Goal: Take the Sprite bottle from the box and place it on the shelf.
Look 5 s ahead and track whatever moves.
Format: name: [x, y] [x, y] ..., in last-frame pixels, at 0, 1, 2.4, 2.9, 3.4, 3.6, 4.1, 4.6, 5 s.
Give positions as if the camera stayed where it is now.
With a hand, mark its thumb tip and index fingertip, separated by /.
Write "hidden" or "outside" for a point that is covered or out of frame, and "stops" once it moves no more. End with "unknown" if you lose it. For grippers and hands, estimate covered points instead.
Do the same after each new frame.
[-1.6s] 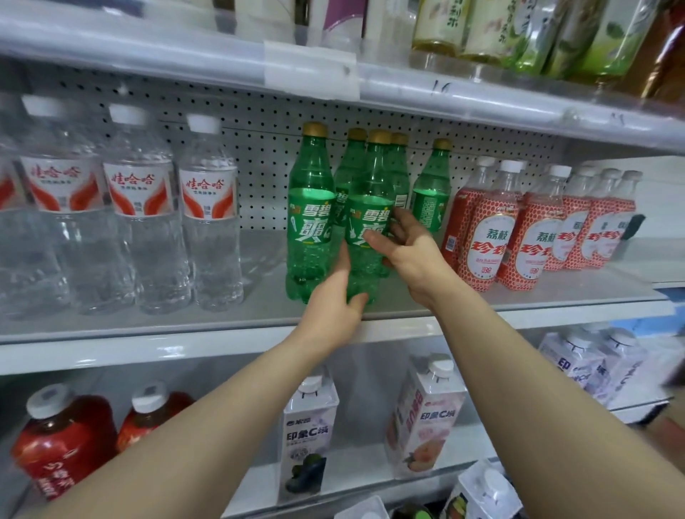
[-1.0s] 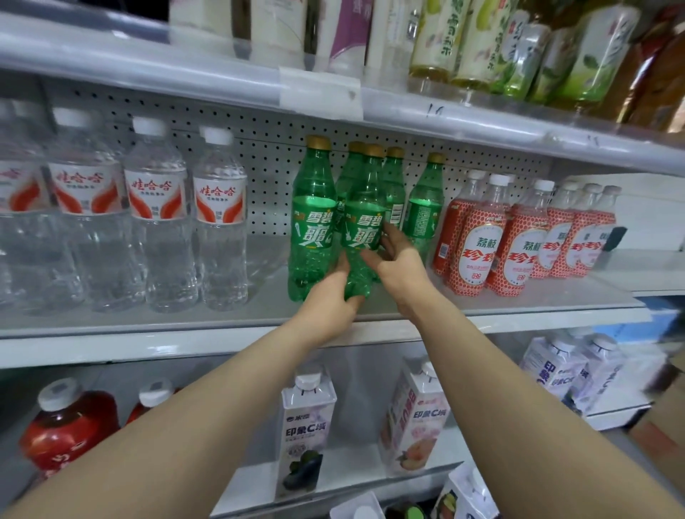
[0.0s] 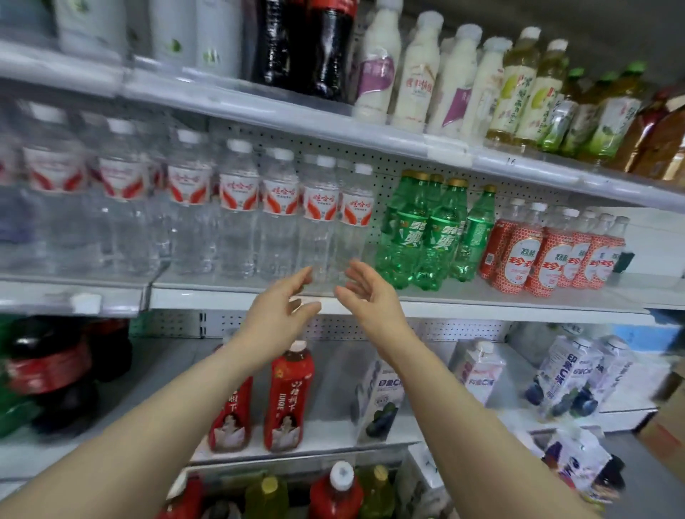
small green Sprite bottle: hidden hidden outside outside outside outside outside [244, 406] [409, 364]
left hand: [316, 303]/[310, 264] outside outside outside outside outside outside/[18, 431] [257, 448]/[248, 371] [406, 407]/[397, 341]
right hand: [335, 290]/[350, 260] outside outside outside outside outside [27, 407]/[59, 381] [266, 362]/[270, 356] [401, 345]/[397, 340]

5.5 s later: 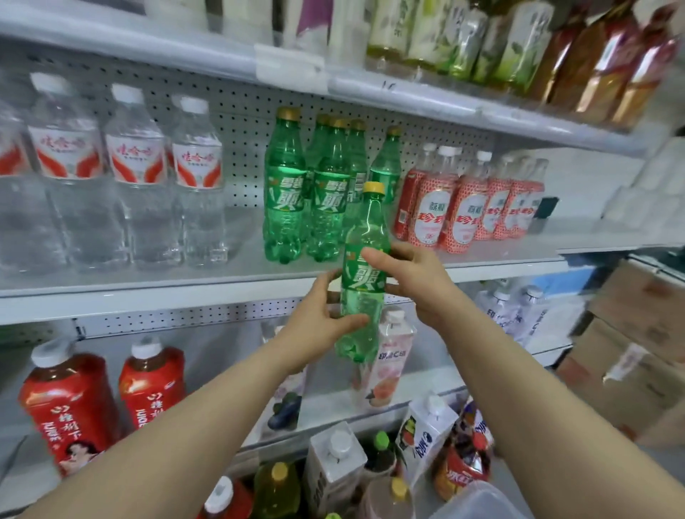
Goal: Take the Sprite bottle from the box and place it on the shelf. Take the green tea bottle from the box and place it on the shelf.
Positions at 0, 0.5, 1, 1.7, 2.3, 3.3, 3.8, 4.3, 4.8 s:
small green Sprite bottle: [364, 273] [380, 198] [372, 192] [373, 194] [372, 206] stops
left hand: [369, 315]/[348, 266] [381, 241]/[356, 204] [371, 257]/[351, 211] [366, 261]/[354, 219] [295, 299]/[294, 260] outside unknown
right hand: [358, 249]/[364, 251] [372, 172]/[379, 181] [368, 184]/[382, 175] [363, 240]/[370, 227] [324, 284]/[330, 267] outside outside outside outside

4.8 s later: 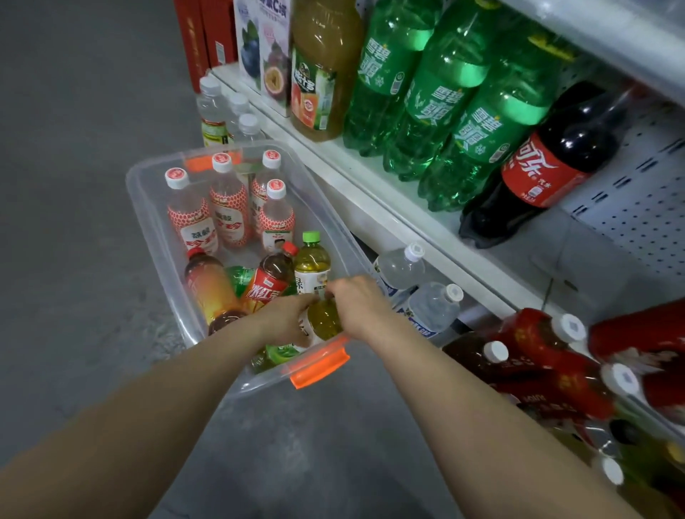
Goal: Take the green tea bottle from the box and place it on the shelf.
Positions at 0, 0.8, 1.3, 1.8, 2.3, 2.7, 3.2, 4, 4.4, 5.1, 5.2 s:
green tea bottle with green cap: [308, 330] [426, 260] outside hidden hidden hidden hidden hidden hidden hidden hidden
left hand: [305, 344]/[319, 299] [427, 273]/[439, 222] outside unknown
right hand: [344, 299]/[329, 289] [463, 193]/[463, 180] outside unknown

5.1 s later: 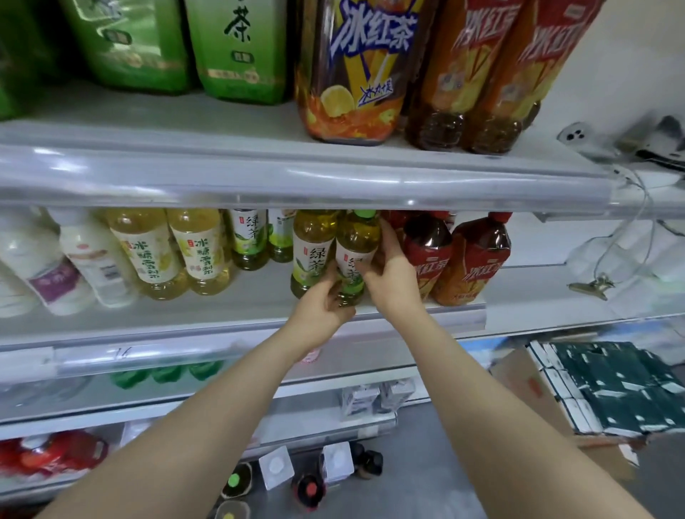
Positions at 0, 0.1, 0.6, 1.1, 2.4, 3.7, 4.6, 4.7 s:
left hand: [353, 313]/[347, 262] [351, 314]/[341, 261] [358, 316]/[342, 254] [333, 318]/[332, 280] unknown
right hand: [358, 266]/[379, 217] [361, 285]/[375, 240] [364, 298]/[368, 254] [358, 311]/[365, 275] unknown

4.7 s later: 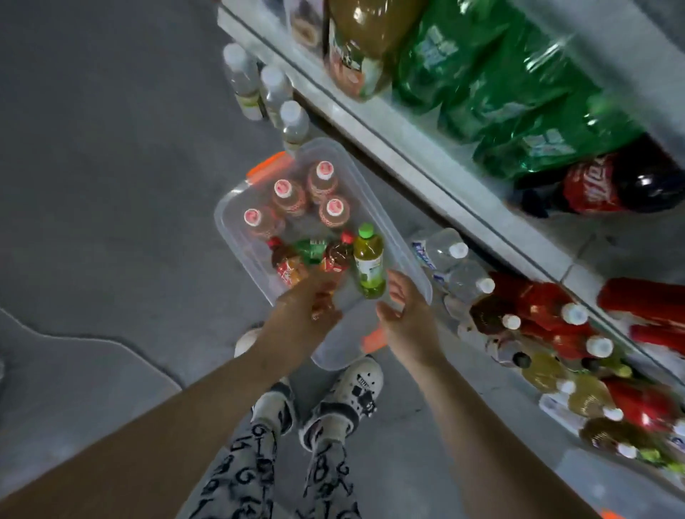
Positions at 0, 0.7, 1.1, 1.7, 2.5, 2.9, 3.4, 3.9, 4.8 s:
green tea bottle with green cap: [369, 262] [367, 258] [367, 264] [398, 295] hidden hidden hidden hidden hidden
left hand: [338, 313]/[341, 281] [370, 291]/[361, 267] [362, 302]/[365, 269] [385, 331]/[381, 302] unknown
right hand: [380, 302]/[388, 273] [374, 286]/[378, 261] [362, 278]/[368, 261] [393, 299]/[385, 291] unknown

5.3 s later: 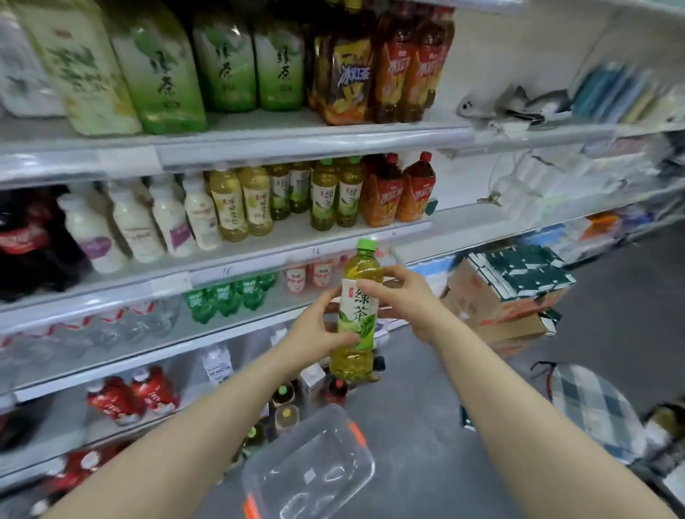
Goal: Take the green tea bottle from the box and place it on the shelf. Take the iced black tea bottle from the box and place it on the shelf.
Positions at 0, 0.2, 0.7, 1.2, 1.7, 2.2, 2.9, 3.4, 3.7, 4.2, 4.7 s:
green tea bottle with green cap: [358, 310] [340, 294] [320, 236] [303, 212] [295, 203] [291, 202] [294, 199] [294, 198] [294, 198] [294, 198] hidden
left hand: [361, 338]/[349, 286] [343, 319]/[329, 271] [324, 255]/[307, 224] [301, 227]/[292, 211] [289, 224]/[279, 193] [293, 229]/[279, 199] [294, 224]/[285, 207] [275, 231]/[270, 212] [215, 262]/[210, 241] [26, 370]/[8, 352] outside
right hand: [357, 284]/[367, 273] [341, 269]/[348, 260] [314, 216]/[322, 209] [301, 196]/[306, 184] [304, 199]/[303, 174] [308, 230]/[301, 212] [315, 222]/[306, 206] [297, 227]/[289, 207] [235, 245]/[226, 222] [59, 347]/[25, 329] outside

